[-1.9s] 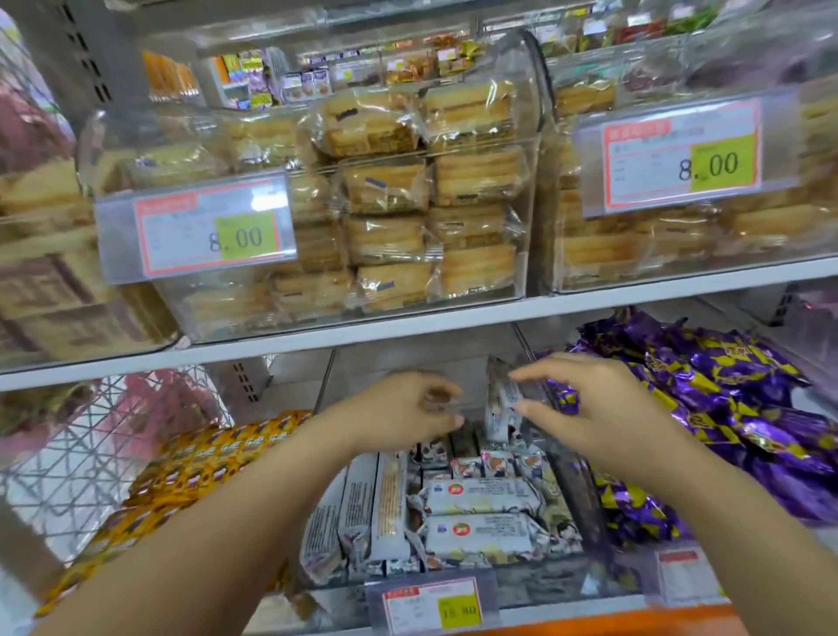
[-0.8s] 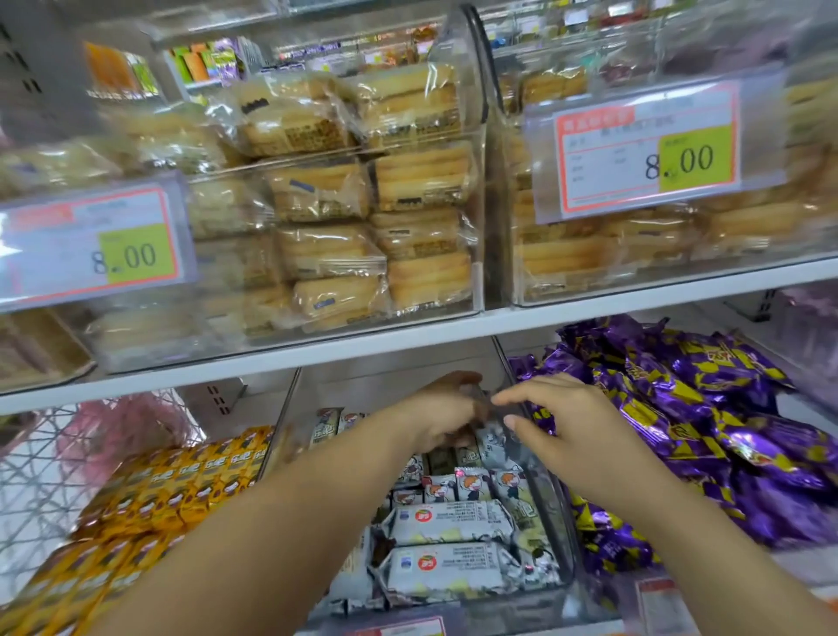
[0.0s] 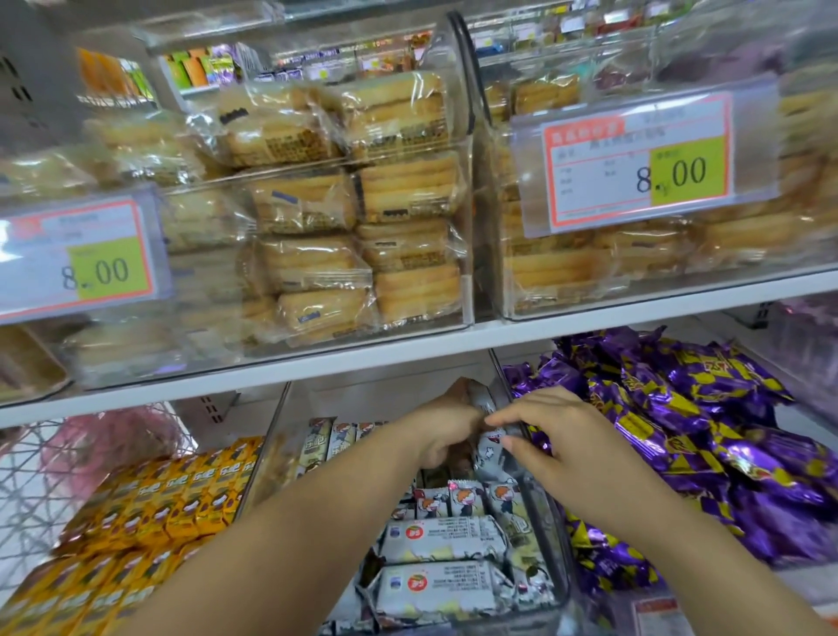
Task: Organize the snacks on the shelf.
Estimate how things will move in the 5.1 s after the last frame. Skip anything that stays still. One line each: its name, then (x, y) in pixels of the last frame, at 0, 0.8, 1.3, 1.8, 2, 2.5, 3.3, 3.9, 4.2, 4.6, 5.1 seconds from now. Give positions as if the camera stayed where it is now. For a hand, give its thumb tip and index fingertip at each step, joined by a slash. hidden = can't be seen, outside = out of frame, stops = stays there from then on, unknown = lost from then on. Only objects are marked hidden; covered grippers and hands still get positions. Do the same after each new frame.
white and green snack bar: (488, 439) (480, 413) (552, 390) (540, 401) (534, 401) (489, 429) (455, 422) (451, 442) (449, 450) (434, 458) (462, 452)
white and green snack bar: hidden hidden (483, 452) (483, 452) (486, 455) (425, 408) (408, 426) (421, 448) (428, 455) (434, 462) (437, 452)
left hand: (491, 420)/(477, 399) (491, 402)/(454, 342) (462, 401)/(457, 377) (466, 428)/(481, 410) (464, 435)/(481, 425) (443, 408)/(451, 397) (430, 432)/(398, 357) (432, 410)/(435, 396) (433, 419)/(418, 417) (438, 438)/(431, 422) (422, 471)/(429, 456)
right hand: (495, 431)/(474, 413) (481, 436)/(471, 372) (539, 414)/(525, 354) (529, 425)/(509, 357) (523, 435)/(508, 359) (500, 461)/(467, 391) (438, 438)/(471, 419) (451, 432)/(451, 413) (451, 454)/(456, 446) (435, 449)/(410, 438) (441, 540)/(412, 498)

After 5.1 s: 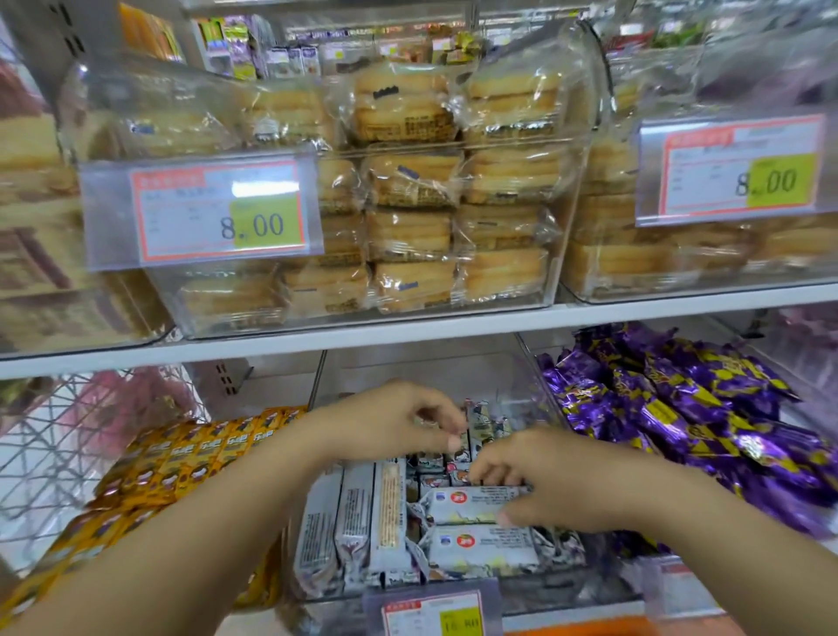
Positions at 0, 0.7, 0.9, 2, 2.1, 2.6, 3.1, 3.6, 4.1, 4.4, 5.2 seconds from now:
white and green snack bar: (477, 505) (480, 415) (502, 412) hidden hidden hidden hidden hidden hidden hidden hidden
white and green snack bar: (481, 547) (481, 547) (481, 547) (468, 480) (470, 436) (450, 427) hidden hidden hidden hidden hidden
white and green snack bar: (389, 514) (389, 514) (389, 514) (389, 514) (389, 514) (389, 514) (400, 522) (466, 458) (465, 382) (485, 401) (461, 424)
left hand: (466, 443)/(470, 430) (478, 372)/(465, 358) (499, 371)/(489, 364) (402, 432)/(413, 411) (393, 439)/(404, 416) (358, 462)/(376, 437) (356, 485)/(372, 444) (438, 433)/(448, 379) (477, 373)/(455, 389) (488, 391)/(480, 394) (468, 410)/(483, 388)
right hand: (486, 504)/(454, 467) (547, 399)/(532, 380) (543, 401)/(529, 384) (488, 493)/(465, 450) (479, 438)/(474, 409) (458, 415)/(453, 422) (412, 488)/(369, 480) (460, 481)/(460, 442) (548, 406)/(545, 404) (540, 411)/(540, 405) (539, 415)/(537, 410)

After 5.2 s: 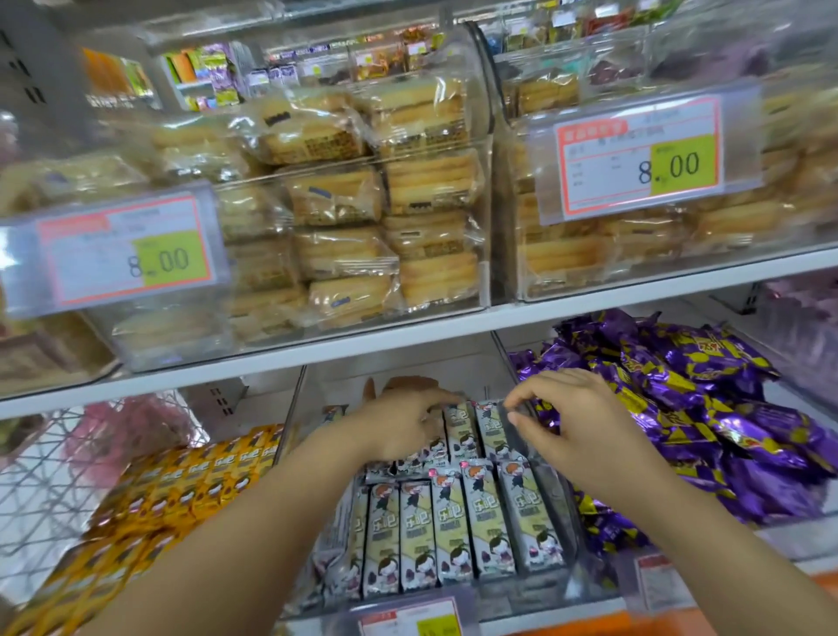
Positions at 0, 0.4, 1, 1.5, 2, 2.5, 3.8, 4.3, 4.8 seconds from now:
white and green snack bar: (332, 534) (332, 534) (341, 543) (458, 436) (483, 409) (486, 401) hidden hidden hidden
white and green snack bar: (293, 559) (293, 559) (297, 558) (368, 496) (374, 526) (378, 533) (432, 448) (561, 433) (519, 446)
left hand: (444, 416)/(461, 391) (360, 535)/(370, 457) (301, 606)/(329, 465) (378, 556)/(398, 437) (409, 525)/(410, 443) (485, 385)/(466, 341) (432, 476)/(434, 450) (554, 459)/(541, 453) (529, 502)/(507, 479)
right hand: (508, 417)/(505, 412) (450, 446)/(445, 443) (341, 574)/(304, 546) (466, 499)/(447, 479) (486, 420)/(482, 414) (514, 402)/(500, 366) (465, 493)/(443, 442) (555, 415)/(551, 360) (518, 424)/(490, 378)

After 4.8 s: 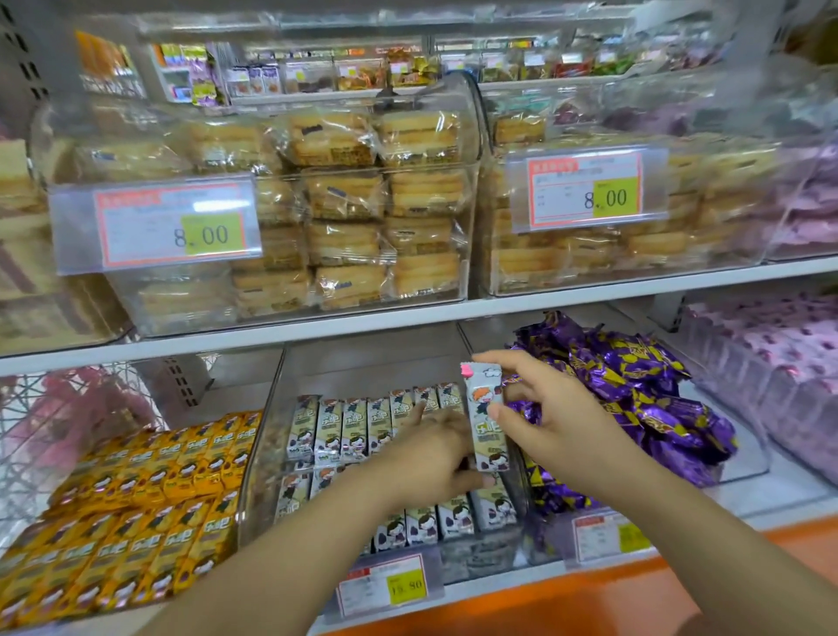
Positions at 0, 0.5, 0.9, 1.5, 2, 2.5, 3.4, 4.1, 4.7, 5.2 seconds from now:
white and green snack bar: (486, 416) (478, 463) (488, 474) (489, 493) stops
purple and yellow snack packet: hidden hidden hidden hidden hidden hidden hidden hidden (564, 435) (561, 415)
left hand: (489, 475)/(470, 458) (466, 480)/(470, 457) (463, 484)/(469, 461) (444, 466)/(457, 432) (368, 434)/(359, 404) (381, 444)/(380, 409) (382, 443)/(378, 407) (432, 465)/(431, 426) (546, 439)/(553, 409) (550, 423)/(567, 394)
right hand: (486, 398)/(465, 358) (472, 417)/(450, 387) (481, 437)/(468, 419) (482, 458)/(474, 445) (400, 432)/(397, 411) (395, 434)/(388, 402) (437, 434)/(420, 393) (489, 438)/(455, 432) (592, 475)/(555, 406) (574, 407)/(547, 374)

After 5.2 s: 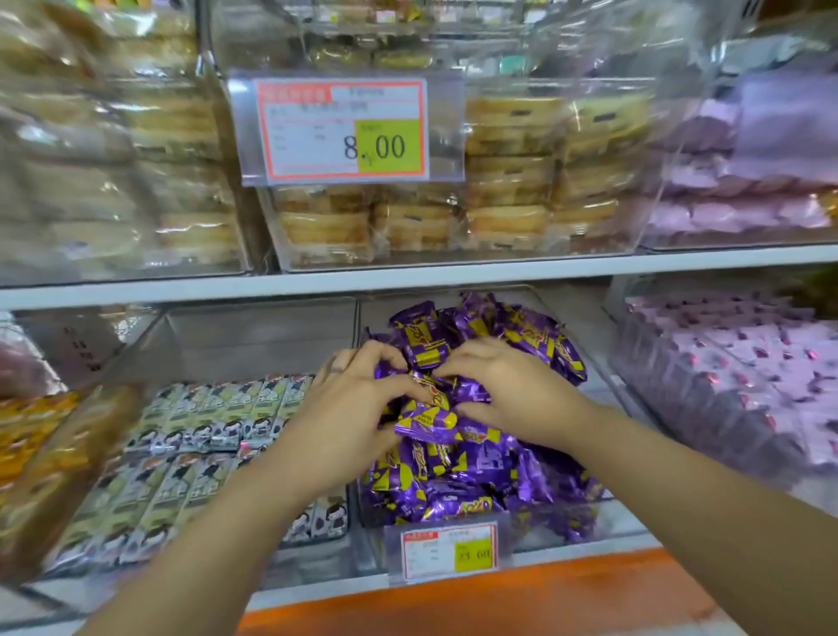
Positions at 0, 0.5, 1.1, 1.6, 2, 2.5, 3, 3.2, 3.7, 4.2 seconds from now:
purple and yellow snack packet: (427, 414) (436, 420) (347, 381) (371, 372) (403, 372) (402, 362) (411, 351) (415, 351) (413, 344) (411, 337)
purple and yellow snack packet: hidden hidden (392, 438) (479, 358) (452, 327) hidden hidden hidden hidden hidden
purple and yellow snack packet: hidden hidden hidden hidden hidden (447, 404) (465, 351) (471, 343) (467, 330) (466, 336)
left hand: (412, 423)/(436, 391) (408, 415)/(436, 389) (328, 370)/(326, 386) (375, 386)/(377, 350) (401, 373)/(413, 337) (397, 376)/(412, 334) (402, 358)/(413, 318) (405, 356)/(412, 319) (408, 354)/(408, 292) (410, 358)/(399, 296)
right hand: (452, 406)/(431, 366) (439, 455)/(420, 388) (375, 459)/(378, 400) (470, 369)/(463, 323) (444, 342)/(445, 306) (434, 425)/(418, 372) (462, 354)/(444, 326) (466, 357)/(449, 329) (474, 340)/(464, 292) (475, 354)/(459, 305)

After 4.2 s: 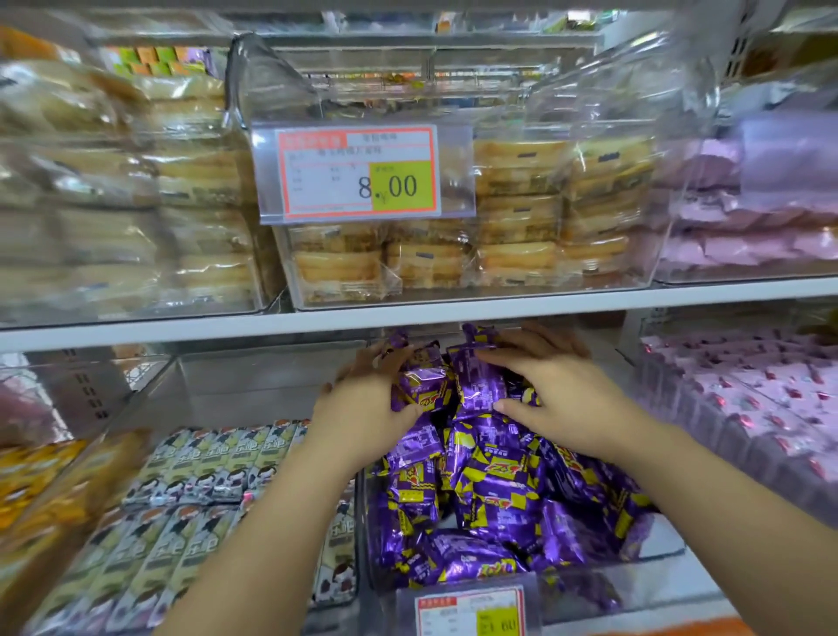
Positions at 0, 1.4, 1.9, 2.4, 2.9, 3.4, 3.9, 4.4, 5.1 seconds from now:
purple and yellow snack packet: (422, 380) (386, 382) (385, 388) (378, 392) hidden hidden hidden hidden hidden
purple and yellow snack packet: hidden (602, 388) (603, 410) stops
purple and yellow snack packet: (414, 472) (414, 472) (414, 472) (409, 474) (389, 408) (378, 413) (392, 414) (401, 407) (277, 395)
purple and yellow snack packet: (469, 559) (469, 559) (469, 559) (469, 559) (469, 559) (463, 542) (486, 449) (454, 395) (308, 397)
purple and yellow snack packet: hidden hidden hidden hidden hidden (386, 544) (386, 544) (386, 544) (398, 526)
left hand: (421, 402)/(408, 339) (386, 426)/(396, 397) (384, 427)/(396, 404) (371, 432)/(387, 421) (392, 437)/(384, 388) (378, 437)/(376, 395) (394, 428)/(379, 373) (424, 418)/(412, 398) (312, 392)/(267, 383)
right hand: (489, 397)/(470, 346) (587, 405)/(600, 377) (450, 465)/(441, 449) (398, 492)/(384, 453) (435, 453)/(419, 423) (449, 616)/(409, 525) (496, 472)/(472, 434) (468, 400)/(482, 405) (402, 531)/(386, 483)

